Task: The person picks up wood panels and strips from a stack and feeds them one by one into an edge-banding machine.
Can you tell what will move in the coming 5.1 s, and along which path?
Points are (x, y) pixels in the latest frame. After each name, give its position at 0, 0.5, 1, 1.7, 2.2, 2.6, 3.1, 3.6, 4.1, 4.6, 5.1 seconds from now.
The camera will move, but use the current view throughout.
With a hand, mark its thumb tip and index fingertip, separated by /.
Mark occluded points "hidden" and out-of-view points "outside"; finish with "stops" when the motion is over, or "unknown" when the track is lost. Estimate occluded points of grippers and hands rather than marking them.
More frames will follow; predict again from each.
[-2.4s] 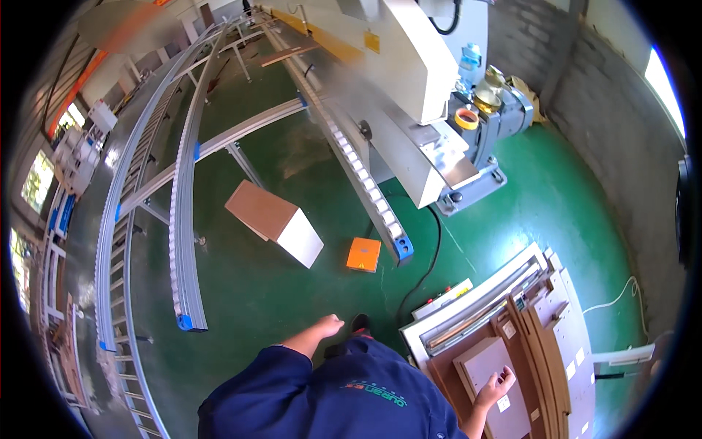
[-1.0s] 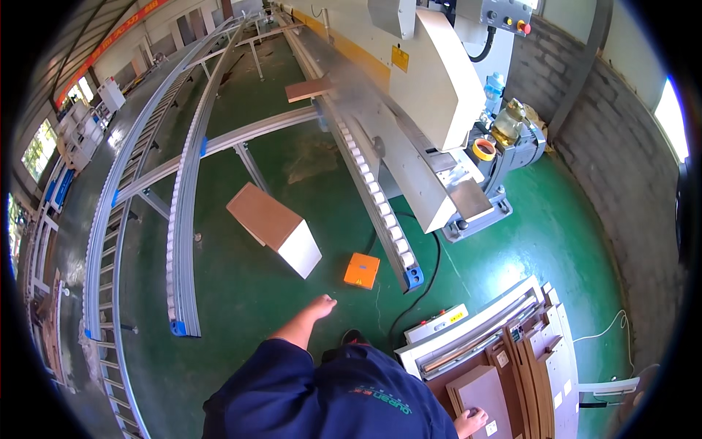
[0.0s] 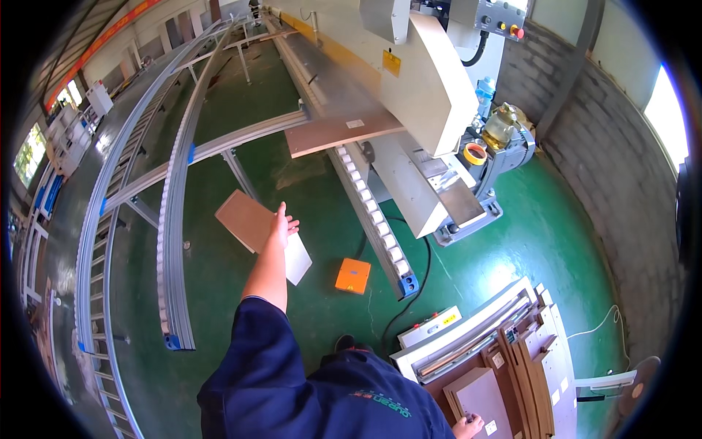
brown wood panel with white label: (343, 131) (343, 131) (380, 184) (480, 363) (473, 423) (488, 423) stops
left hand: (283, 202)/(284, 211) (291, 179)/(294, 192) (313, 210)/(318, 207) (383, 314)/(397, 309) (452, 377)/(449, 364) (470, 387)/(465, 369) (468, 390)/(464, 373) (406, 364)/(399, 356) (329, 361)/(323, 364) (322, 291)/(320, 298) (273, 173)/(276, 183)
right hand: (467, 417)/(472, 416) (462, 424)/(469, 421) (458, 420)/(467, 417) (538, 425)/(528, 416) outside outside outside outside (471, 397)/(484, 391) (473, 400)/(483, 395) (455, 420)/(463, 424)

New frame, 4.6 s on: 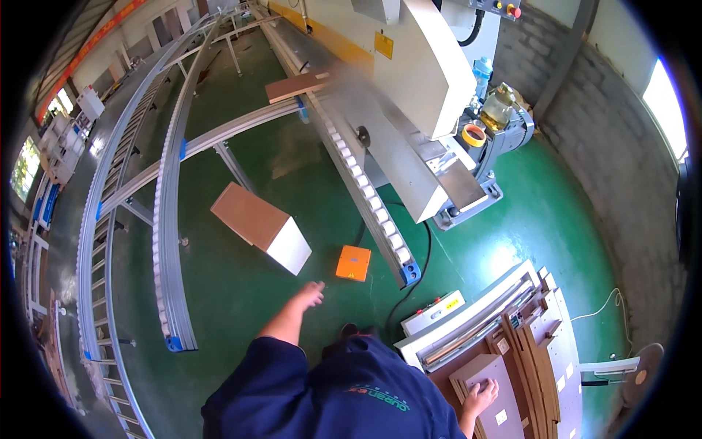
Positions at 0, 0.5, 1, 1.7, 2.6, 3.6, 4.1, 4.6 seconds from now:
brown wood panel with white label: (306, 82) (306, 82) (347, 122) (428, 253) (491, 421) (490, 404) (493, 398) (497, 408)
left hand: (323, 282)/(321, 288) (267, 164)/(271, 174) (291, 139)/(299, 145) (327, 280)/(337, 262) (473, 383)/(467, 370) (483, 373)/(471, 356) (483, 375)/(471, 360) (328, 344)/(318, 344)
right hand: (479, 387)/(489, 382) (461, 409)/(470, 412) (446, 428)/(452, 427) (484, 409)/(485, 407) outside outside outside (456, 429)/(451, 429)

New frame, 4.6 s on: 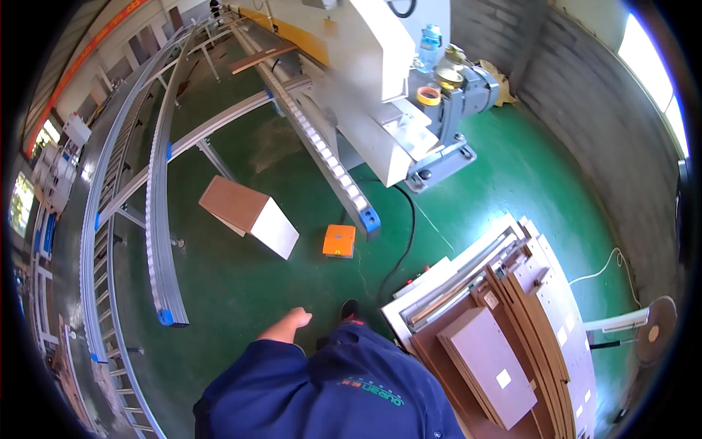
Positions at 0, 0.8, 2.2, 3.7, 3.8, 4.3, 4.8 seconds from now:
brown wood panel with white label: (263, 57) (263, 57) (319, 114) (503, 374) (509, 375) (500, 373) (499, 367)
left hand: (316, 313)/(307, 316) (273, 227)/(276, 237) (267, 146)/(272, 144) (465, 315)/(467, 305) (471, 323)/(475, 299) (470, 324)/(467, 301) (475, 323)/(468, 301)
right hand: (459, 398)/(453, 399) (427, 359)/(425, 361) (413, 368)/(411, 368) (517, 415)/(513, 425) (523, 410)/(522, 421) (516, 407)/(520, 418) (518, 412)/(524, 422)

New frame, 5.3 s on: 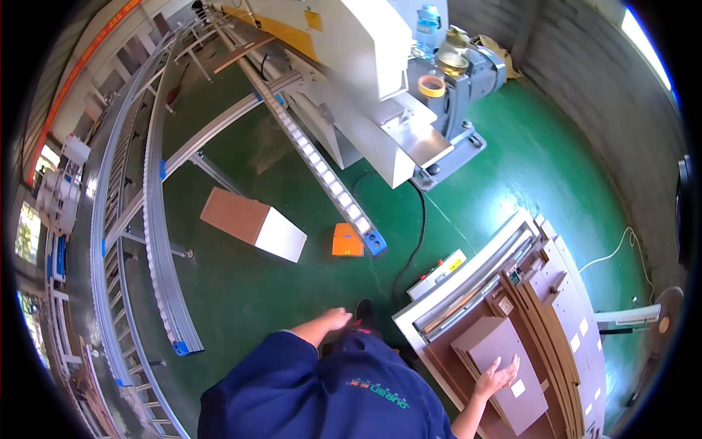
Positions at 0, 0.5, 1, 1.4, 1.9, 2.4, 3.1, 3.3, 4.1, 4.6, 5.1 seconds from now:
brown wood panel with white label: (244, 54) (244, 54) (244, 54) (244, 54) (244, 54) (299, 116) (348, 169) (396, 195) (540, 401) (536, 394) (520, 379)
left hand: (351, 314)/(343, 316) (345, 293)/(342, 297) (310, 272)/(310, 280) (259, 218)/(269, 225) (235, 160)/(246, 169) (239, 146)/(255, 146) (271, 219)/(280, 210) (284, 234)/(298, 219) (486, 334)/(489, 318) (482, 335)/(479, 319) (464, 328)/(455, 314)
right hand: (501, 360)/(518, 357) (509, 348)/(521, 345) (508, 348)/(521, 347) (506, 344)/(518, 343) (506, 345)/(518, 344) (505, 355)/(519, 350) (496, 341)/(509, 333) (522, 344)/(527, 336) (525, 418)/(528, 421) (526, 411)/(533, 417) (530, 414)/(541, 416)

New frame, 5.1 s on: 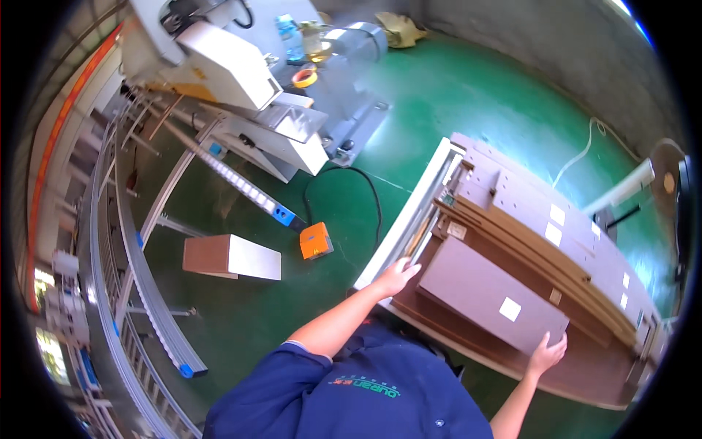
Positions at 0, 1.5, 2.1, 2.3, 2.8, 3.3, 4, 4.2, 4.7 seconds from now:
brown wood panel with white label: (495, 296) (362, 266) stops
brown wood panel with white label: (167, 115) (167, 115) (167, 115) (167, 115) (167, 115) (219, 155) (239, 174) (301, 188) (467, 308)
left hand: (417, 267)/(409, 258) (268, 269)/(272, 276) (209, 224)/(220, 226) (197, 215)/(206, 218) (191, 201)/(203, 207) (200, 196)/(209, 191) (217, 243)/(222, 228) (223, 243)/(236, 228) (373, 266)/(389, 258)
right hand: (550, 335)/(566, 333) (452, 256)/(469, 245) (451, 260)/(469, 243) (450, 259)/(468, 241) (449, 259)/(465, 241) (450, 258)/(469, 243) (443, 246)/(455, 235) (503, 223)/(484, 211) (536, 355)/(541, 351)

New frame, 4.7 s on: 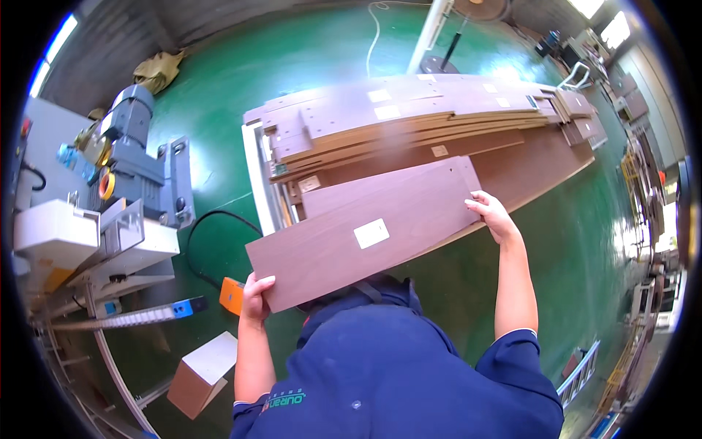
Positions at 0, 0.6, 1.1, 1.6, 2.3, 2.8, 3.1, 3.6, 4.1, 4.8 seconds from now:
brown wood panel with white label: (367, 234) (391, 203) (392, 205) (377, 195) stops
brown wood panel with white label: (65, 358) (65, 358) (65, 358) (65, 358) (65, 358) (65, 358) (65, 358) (65, 358) (65, 358) (99, 312)
left hand: (269, 279)/(276, 260) (314, 219)/(294, 207) (318, 220)/(300, 210) (278, 259)/(274, 256) (292, 336)/(298, 339) (255, 344)/(260, 346) (242, 347)/(248, 348) (202, 367)/(209, 364) (139, 376)/(149, 370) (119, 368)/(126, 357)
right hand: (466, 204)/(468, 197) (465, 195)/(475, 182) (470, 192)/(474, 184) (477, 192)/(485, 179) (349, 211)/(341, 186) (326, 199)/(324, 176) (327, 201)/(329, 179) (314, 206)/(315, 184) (329, 200)/(330, 178) (319, 212)/(324, 189)

